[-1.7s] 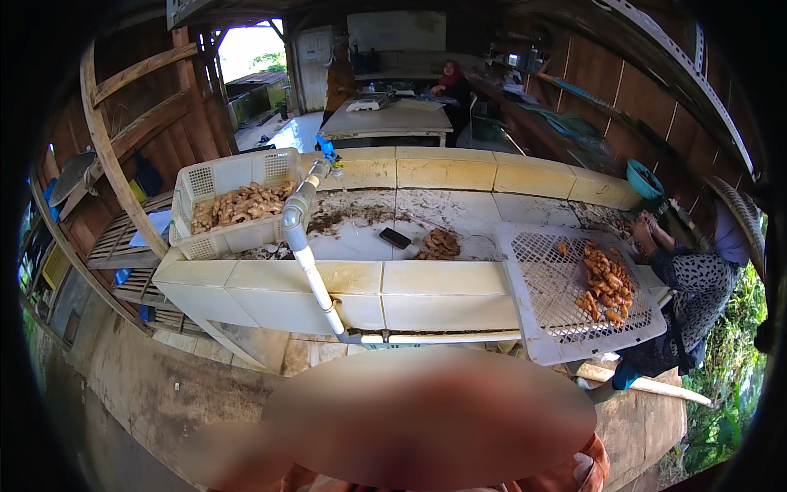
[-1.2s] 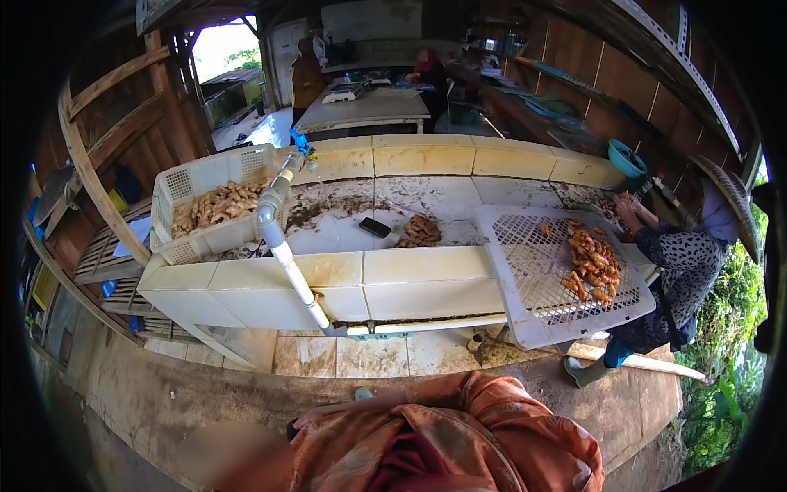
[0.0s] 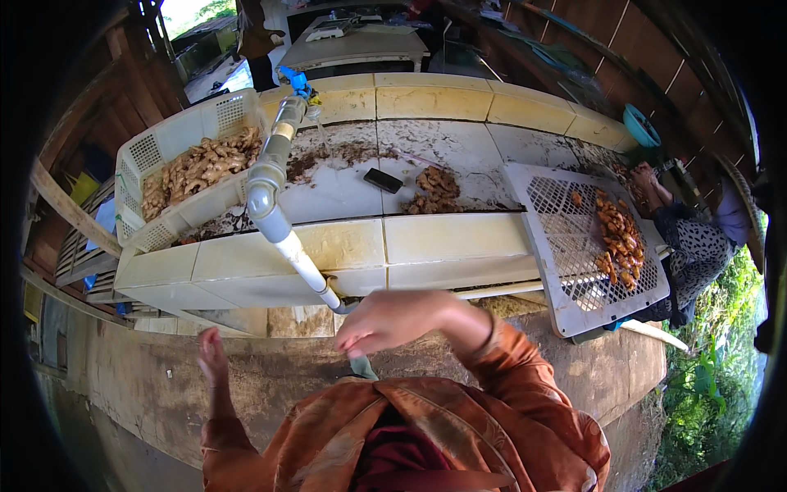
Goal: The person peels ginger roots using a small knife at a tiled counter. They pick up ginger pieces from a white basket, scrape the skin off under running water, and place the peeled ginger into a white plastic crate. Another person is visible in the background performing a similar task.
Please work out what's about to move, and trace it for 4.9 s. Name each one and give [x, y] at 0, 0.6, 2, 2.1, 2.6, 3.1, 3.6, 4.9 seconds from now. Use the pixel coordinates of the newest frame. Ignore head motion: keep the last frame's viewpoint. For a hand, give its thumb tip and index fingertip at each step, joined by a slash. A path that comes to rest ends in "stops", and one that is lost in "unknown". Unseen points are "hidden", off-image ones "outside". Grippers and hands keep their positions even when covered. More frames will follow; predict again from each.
black scrubbing brush: [382, 181] [382, 181] [382, 181] [382, 181] [382, 181] [382, 181] [382, 181] [343, 153]
knobby ginger root: hidden hidden [349, 157] [348, 157] [338, 172] [346, 170] [341, 181] [341, 164]
left hand: [216, 340]/[216, 335] [253, 222]/[259, 209] [353, 167]/[337, 150] [353, 169]/[336, 153] [342, 173]/[324, 172] [341, 190]/[326, 178] [343, 195]/[341, 189] [328, 150]/[341, 144]
right hand: [359, 350]/[353, 341] [413, 200]/[406, 198] [353, 149]/[358, 154] [352, 150]/[356, 155] [352, 163]/[362, 166] [346, 186]/[355, 166] [345, 196]/[357, 167] [354, 174]/[346, 152]

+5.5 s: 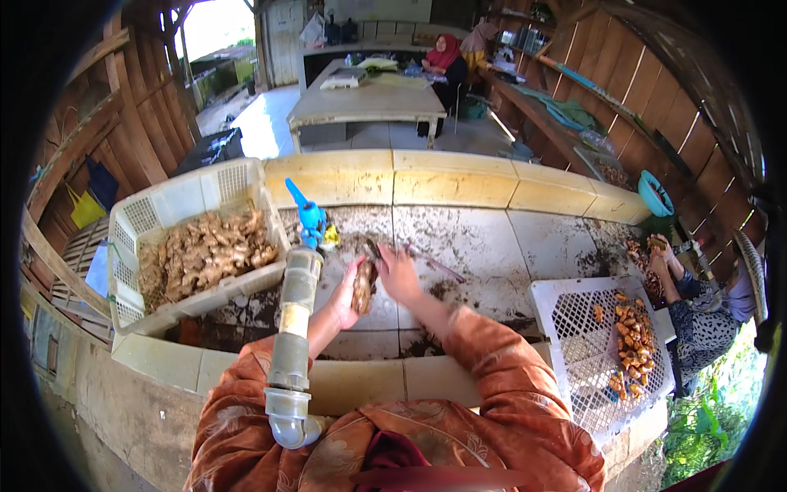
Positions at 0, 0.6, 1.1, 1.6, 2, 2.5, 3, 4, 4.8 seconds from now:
black scrubbing brush: [374, 252] [363, 246] [359, 283] [360, 272] [391, 272] [365, 271] [378, 250] [361, 250] [351, 281]
knobby ginger root: [363, 285] [365, 289] [349, 272] [355, 278] [362, 272] [360, 285] [362, 276] [350, 288] [339, 265]
left hand: [347, 260]/[364, 265] [346, 261]/[367, 266] [336, 257]/[355, 252] [343, 259]/[361, 259] [350, 261]/[348, 256] [343, 248]/[369, 257] [342, 245]/[373, 255] [357, 268]/[366, 282] [316, 246]/[352, 247]
right hand: [377, 268]/[377, 246] [364, 270]/[361, 248] [365, 298]/[355, 276] [369, 297]/[358, 274] [391, 266]/[389, 258] [363, 285]/[365, 258] [381, 276]/[374, 252] [368, 278]/[356, 262] [363, 293]/[347, 273]

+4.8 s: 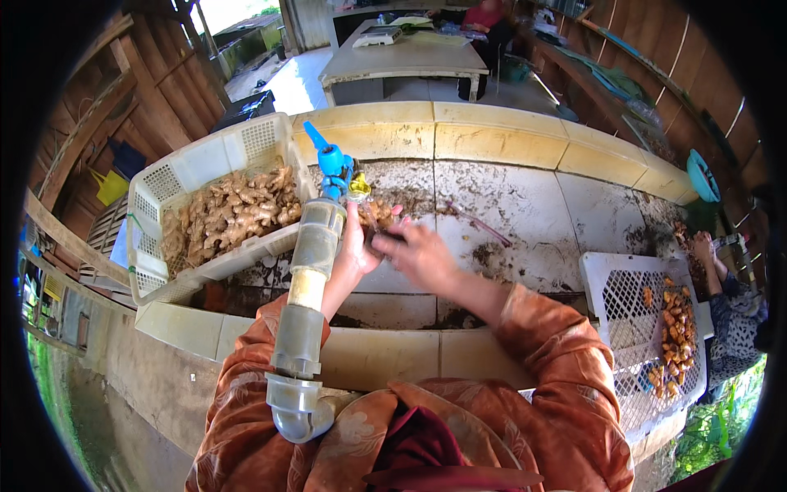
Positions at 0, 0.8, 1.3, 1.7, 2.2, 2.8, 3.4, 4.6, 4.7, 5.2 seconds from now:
black scrubbing brush: [387, 239] [394, 240] [434, 239] [444, 243] [444, 243] [444, 243] [444, 243] [420, 196] [397, 218] [423, 201]
knobby ginger root: [375, 221] [384, 245] [392, 249] [373, 225] [382, 237] [396, 248] [391, 227] [393, 232] [395, 245] [395, 237]
left hand: [350, 201]/[389, 202] [378, 207]/[403, 227] [398, 258]/[400, 246] [347, 197]/[348, 199] [361, 206]/[367, 210] [386, 252]/[389, 252] [393, 225]/[402, 239] [399, 235]/[400, 218] [400, 236]/[402, 223] [403, 241]/[402, 227]
right hand: [400, 252]/[383, 230] [409, 248]/[393, 229] [416, 210]/[409, 213] [383, 206]/[382, 226] [389, 232]/[390, 238] [429, 280]/[414, 276] [401, 251]/[387, 238] [422, 215]/[422, 189] [413, 224]/[404, 199] [417, 214]/[412, 186]

